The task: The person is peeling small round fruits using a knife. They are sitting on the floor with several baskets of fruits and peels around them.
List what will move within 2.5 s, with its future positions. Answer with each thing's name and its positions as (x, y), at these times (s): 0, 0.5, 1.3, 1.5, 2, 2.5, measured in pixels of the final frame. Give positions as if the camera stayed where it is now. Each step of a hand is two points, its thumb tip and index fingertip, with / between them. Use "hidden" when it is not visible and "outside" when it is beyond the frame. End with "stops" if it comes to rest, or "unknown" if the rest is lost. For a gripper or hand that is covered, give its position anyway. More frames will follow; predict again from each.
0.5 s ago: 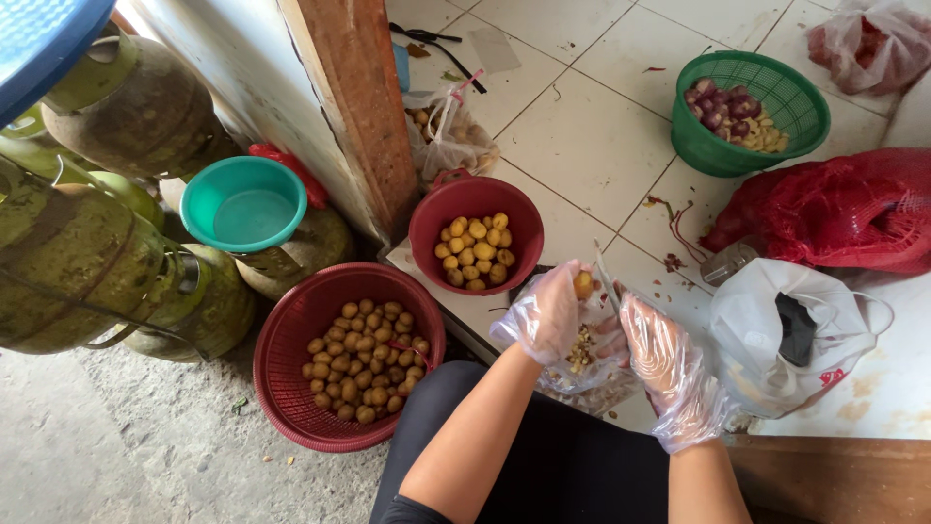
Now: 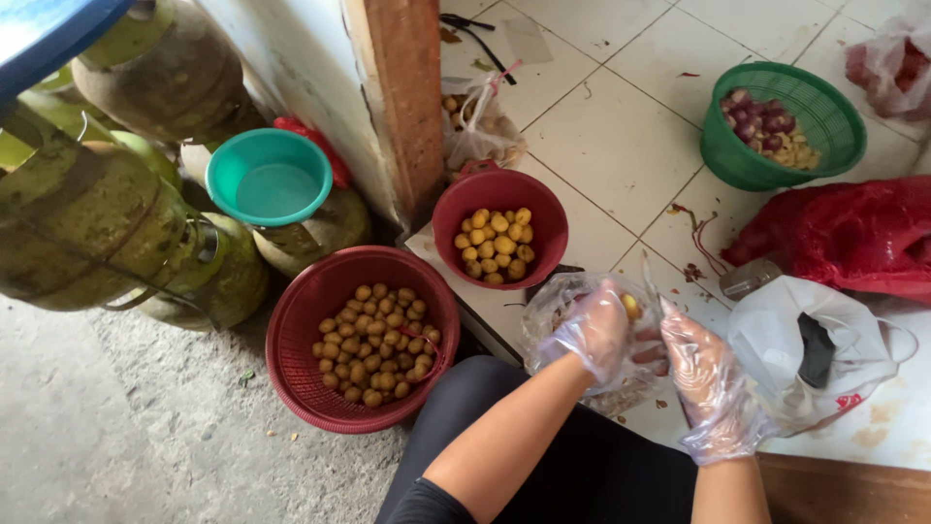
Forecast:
small knife: (652, 287) (663, 306) (611, 293) (611, 294) (645, 285) (634, 297)
small round yellow fruit: (630, 306) (637, 305) (617, 290) (618, 291) (636, 311) (632, 296)
left hand: (612, 287)/(639, 301) (632, 290)/(643, 306) (607, 276)/(618, 292) (616, 282)/(616, 283) (629, 294)/(630, 298) (624, 272)/(638, 285)
right hand: (664, 323)/(650, 316) (670, 317)/(661, 309) (638, 332)/(633, 298) (640, 335)/(633, 299) (660, 322)/(660, 304) (653, 337)/(655, 326)

